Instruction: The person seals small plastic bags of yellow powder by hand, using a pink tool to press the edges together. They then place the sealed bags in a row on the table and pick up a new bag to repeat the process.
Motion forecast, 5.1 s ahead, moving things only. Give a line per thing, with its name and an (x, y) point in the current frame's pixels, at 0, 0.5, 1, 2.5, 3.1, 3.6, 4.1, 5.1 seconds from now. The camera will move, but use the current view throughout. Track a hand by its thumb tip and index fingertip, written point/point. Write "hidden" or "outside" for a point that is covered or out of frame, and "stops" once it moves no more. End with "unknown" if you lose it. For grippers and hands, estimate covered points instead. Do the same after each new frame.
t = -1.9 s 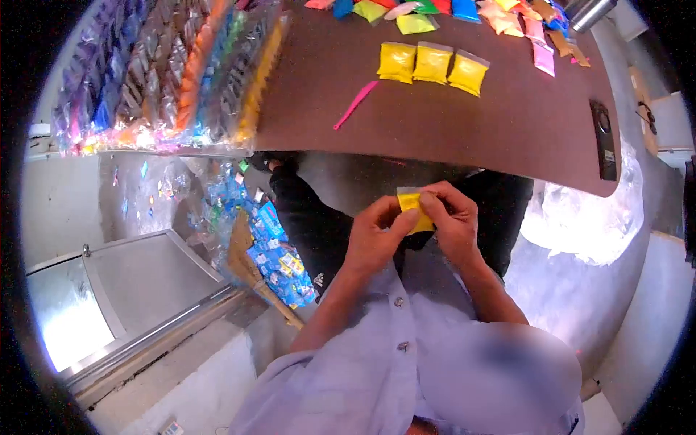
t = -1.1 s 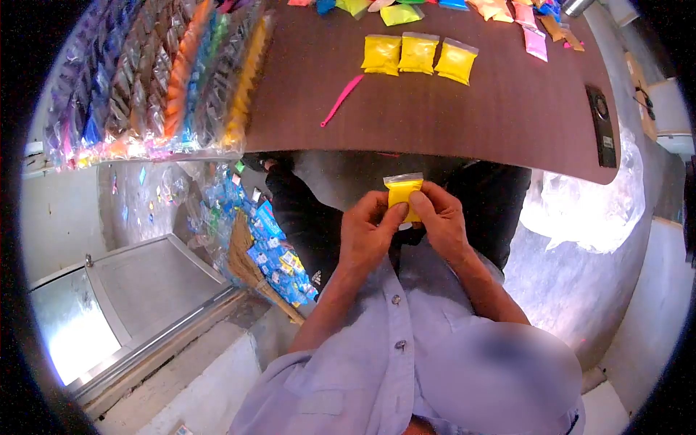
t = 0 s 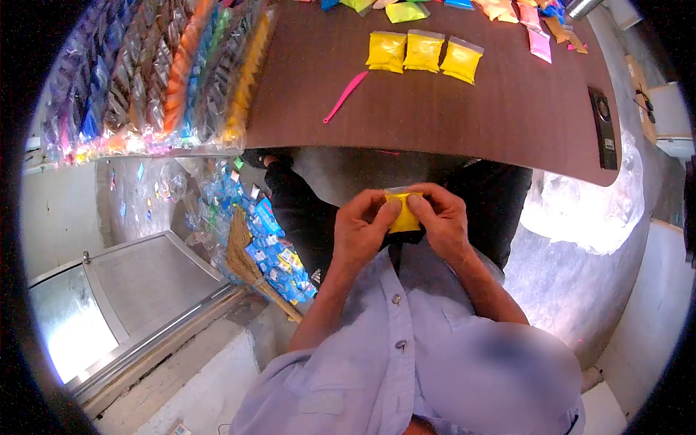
small bag of yellow powder: (403, 211) (406, 213) (408, 209) (416, 212) (429, 217) (502, 150) (508, 130) (511, 129)
pink plastic tool: (346, 96) (346, 96) (346, 96) (346, 96) (346, 96) (346, 96) (336, 87) (484, 126)
left hand: (391, 202)/(393, 198) (401, 206)/(401, 203) (403, 209)/(399, 205) (409, 208)/(410, 205) (417, 202)/(419, 203) (350, 118)/(337, 111) (328, 93)/(323, 94) (491, 127)/(485, 124)
right hand: (410, 200)/(405, 194) (415, 200)/(408, 196) (413, 200)/(407, 194) (424, 203)/(417, 198) (435, 206)/(429, 198) (517, 135)/(513, 124) (515, 136)/(529, 114) (502, 154)/(520, 133)

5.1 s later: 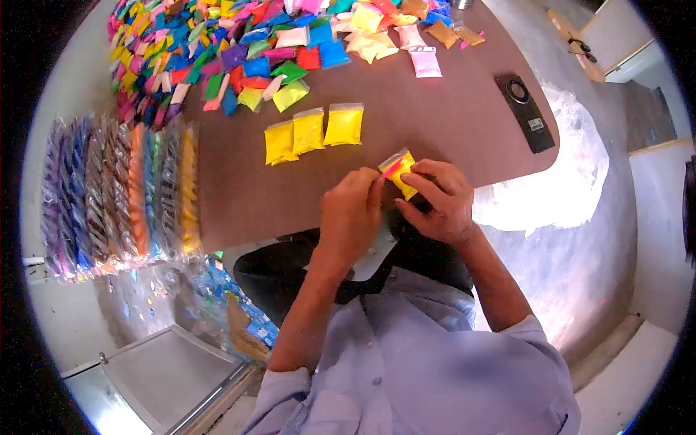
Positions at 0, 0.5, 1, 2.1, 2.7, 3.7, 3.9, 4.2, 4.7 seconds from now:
small bag of yellow powder: (401, 174) (409, 176) (405, 175) (403, 178) (396, 182) (392, 181) (393, 181) (391, 189) (406, 210)
pink plastic tool: (382, 178) (399, 166) (391, 175) (387, 194) (366, 195) (382, 204) (348, 196) (360, 203) (382, 207)
left hand: (382, 181)/(377, 179) (396, 166)/(389, 166) (385, 177)/(379, 178) (382, 197)/(375, 200) (367, 200)/(362, 203) (377, 212)/(372, 214) (349, 203)/(344, 206) (356, 214)/(352, 214) (375, 220)/(371, 218)
right hand: (403, 200)/(409, 176) (404, 199)/(411, 177) (415, 191)/(412, 175) (413, 186)/(414, 173) (412, 182)/(411, 173) (408, 179)/(409, 167) (407, 182)/(408, 167) (404, 204)/(402, 178) (421, 199)/(408, 210)

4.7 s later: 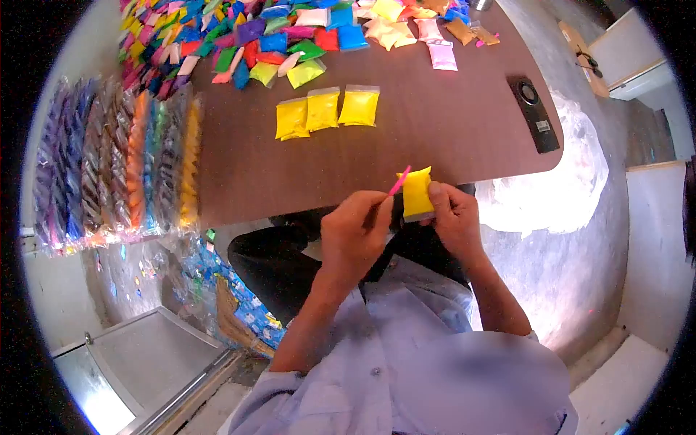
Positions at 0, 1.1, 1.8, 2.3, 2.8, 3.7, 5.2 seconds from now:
small bag of yellow powder: (418, 194) (415, 191) (415, 190) (416, 185) (411, 187) (408, 175) (290, 162)
pink plastic tool: (394, 189) (418, 186) (377, 179) (387, 187) (384, 186) (382, 180) (245, 161)
left hand: (388, 201)/(383, 198) (414, 190)/(405, 191) (375, 186)/(371, 186) (380, 199)/(376, 200) (380, 193)/(374, 193) (381, 186)/(374, 192) (246, 171)/(245, 171)
right hand: (432, 184)/(418, 195) (418, 195)/(413, 202) (423, 190)/(412, 200) (423, 190)/(413, 193) (420, 225)/(422, 221) (409, 195)/(416, 177) (291, 188)/(290, 159)

